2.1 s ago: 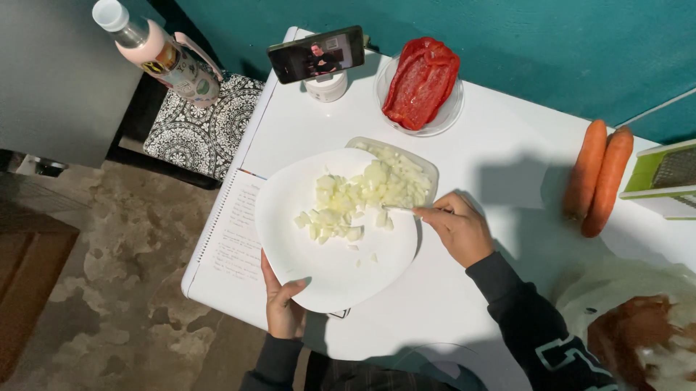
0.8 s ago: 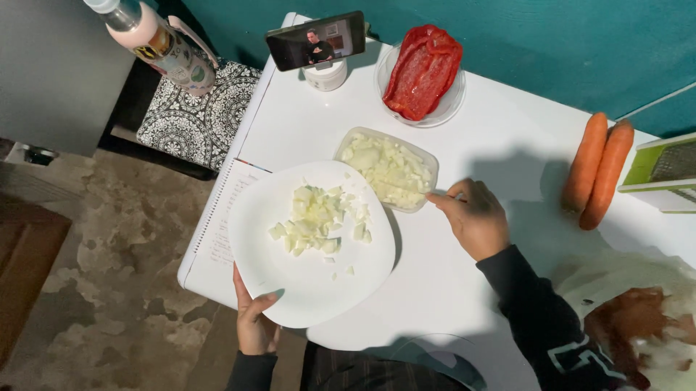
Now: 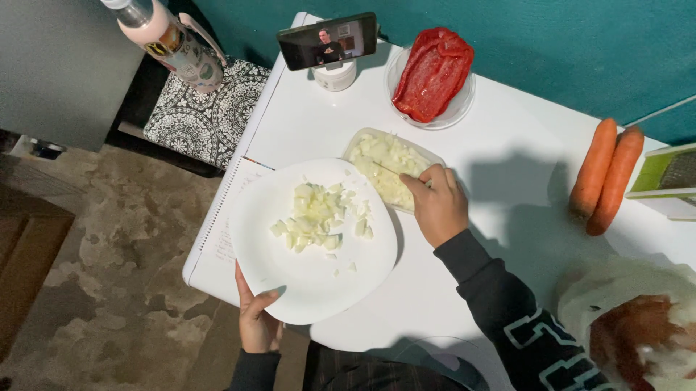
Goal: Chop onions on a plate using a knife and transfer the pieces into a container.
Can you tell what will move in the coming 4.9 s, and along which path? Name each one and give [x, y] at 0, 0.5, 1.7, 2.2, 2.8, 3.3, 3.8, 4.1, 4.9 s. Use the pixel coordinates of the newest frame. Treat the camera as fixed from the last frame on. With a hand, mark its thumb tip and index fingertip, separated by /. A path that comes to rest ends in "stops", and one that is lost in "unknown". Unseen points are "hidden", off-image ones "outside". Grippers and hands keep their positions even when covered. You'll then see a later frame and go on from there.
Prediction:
white plate: [313, 240] [304, 248] [307, 246] [362, 231] [355, 233] [346, 230] [345, 227] [344, 226] [335, 233]
blue-handled knife: [401, 176] [409, 171] [423, 170] [347, 244] [385, 217] [385, 263] [413, 239] [429, 243] [425, 198]
chopped onion pieces: [315, 216] [307, 223] [310, 220] [367, 208] [389, 189] [378, 186] [379, 182] [377, 180] [367, 180]
left hand: [276, 295]/[244, 253] [266, 301]/[234, 260] [263, 300]/[238, 258] [318, 284]/[290, 239] [316, 286]/[288, 240] [310, 287]/[278, 245] [311, 284]/[277, 241] [309, 282]/[276, 240] [301, 292]/[267, 248]
right hand: [413, 188]/[402, 177] [425, 184]/[411, 173] [433, 182]/[426, 172] [372, 268]/[356, 247] [398, 239]/[390, 219] [404, 290]/[388, 272] [434, 256]/[417, 241] [450, 248]/[436, 239] [442, 210]/[429, 198]

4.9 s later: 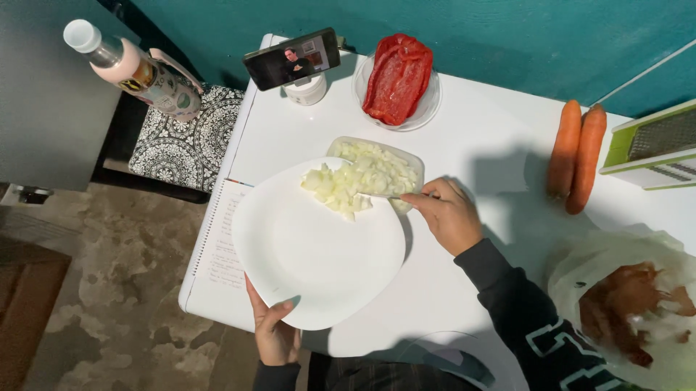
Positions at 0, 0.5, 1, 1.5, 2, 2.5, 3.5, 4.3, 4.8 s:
white plate: [319, 242] [306, 258] [300, 262] [294, 268] [278, 273] [279, 273] [343, 248] stops
blue-handled knife: [400, 197] [403, 193] [395, 181] [386, 185] [375, 176] [393, 158] [362, 211] [381, 204] [387, 203]
chopped onion pieces: [343, 187] [324, 204] [318, 205] [310, 212] [293, 215] [294, 215] [360, 191] [368, 189] [370, 190]
left hand: [290, 305]/[253, 265] [274, 317]/[238, 280] [264, 325]/[234, 289] [260, 329]/[232, 295] [244, 339]/[217, 302] [243, 336]/[218, 306] [309, 307]/[278, 265] stops
right hand: [419, 207]/[404, 197] [419, 203]/[408, 193] [411, 193]/[399, 182] [404, 196]/[389, 187] [392, 186]/[379, 179] [405, 167]/[398, 162] [380, 232]/[366, 212] [396, 220]/[384, 201] [402, 219]/[392, 201]

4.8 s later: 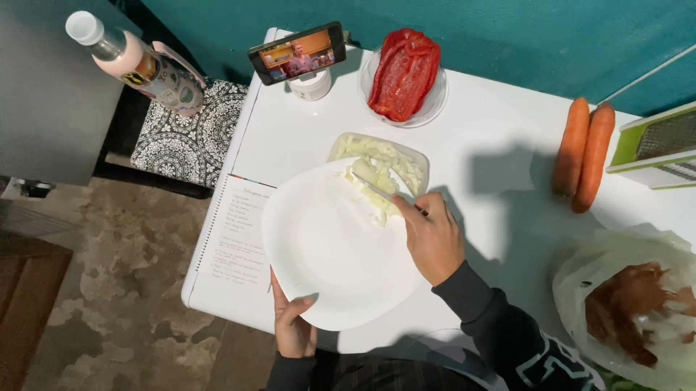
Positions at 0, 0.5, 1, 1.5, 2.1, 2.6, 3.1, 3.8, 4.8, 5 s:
white plate: [346, 243] [343, 252] [328, 263] [319, 267] [316, 263] [339, 242] [335, 247] [328, 266] [349, 257] [357, 258]
blue-handled knife: [391, 199] [392, 195] [389, 183] [382, 169] [384, 170] [399, 214] [400, 200] [406, 189] [397, 205] [405, 195]
chopped onion pieces: [374, 186] [374, 199] [360, 207] [353, 211] [348, 206] [369, 184] [372, 180] [377, 172] [379, 163] [379, 163]
left hand: [311, 300]/[278, 259] [306, 309]/[274, 268] [290, 321]/[258, 282] [283, 326]/[255, 291] [280, 323]/[251, 289] [308, 305]/[276, 266] [308, 310]/[273, 270] [294, 326]/[264, 288] [308, 316]/[281, 273] [316, 315]/[288, 269]
right hand: [406, 215]/[396, 196] [405, 210]/[396, 193] [405, 196]/[393, 181] [401, 184]/[384, 169] [403, 185]/[387, 172] [425, 232]/[403, 217] [421, 210]/[402, 199] [426, 202]/[409, 190] [417, 220]/[399, 208] [423, 210]/[406, 197]

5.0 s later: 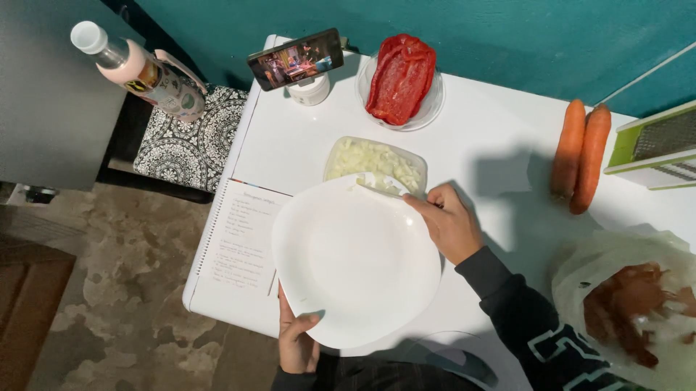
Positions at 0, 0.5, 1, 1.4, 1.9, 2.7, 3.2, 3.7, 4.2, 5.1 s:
white plate: [356, 260] [351, 266] [351, 266] [342, 264] [329, 259] [343, 264] [327, 272] [325, 304] [375, 311] [443, 298]
blue-handled knife: [402, 197] [411, 187] [408, 190] [421, 195] [418, 183] [410, 181] [414, 197] [419, 201] [419, 206] [464, 284]
left hand: [315, 316]/[287, 271] [310, 319]/[284, 275] [308, 321]/[285, 279] [301, 317]/[275, 277] [283, 316]/[262, 279] [289, 317]/[279, 278] [278, 328]/[263, 286] [275, 361]/[260, 309] [331, 365]/[309, 315] [383, 309]/[372, 278]
right hand: [421, 212]/[404, 198] [427, 202]/[414, 188] [423, 207]/[411, 193] [439, 209]/[424, 193] [440, 199]/[420, 187] [428, 193]/[414, 182] [424, 211]/[426, 200] [416, 218]/[427, 201] [424, 224]/[429, 211] [474, 303]/[477, 285]

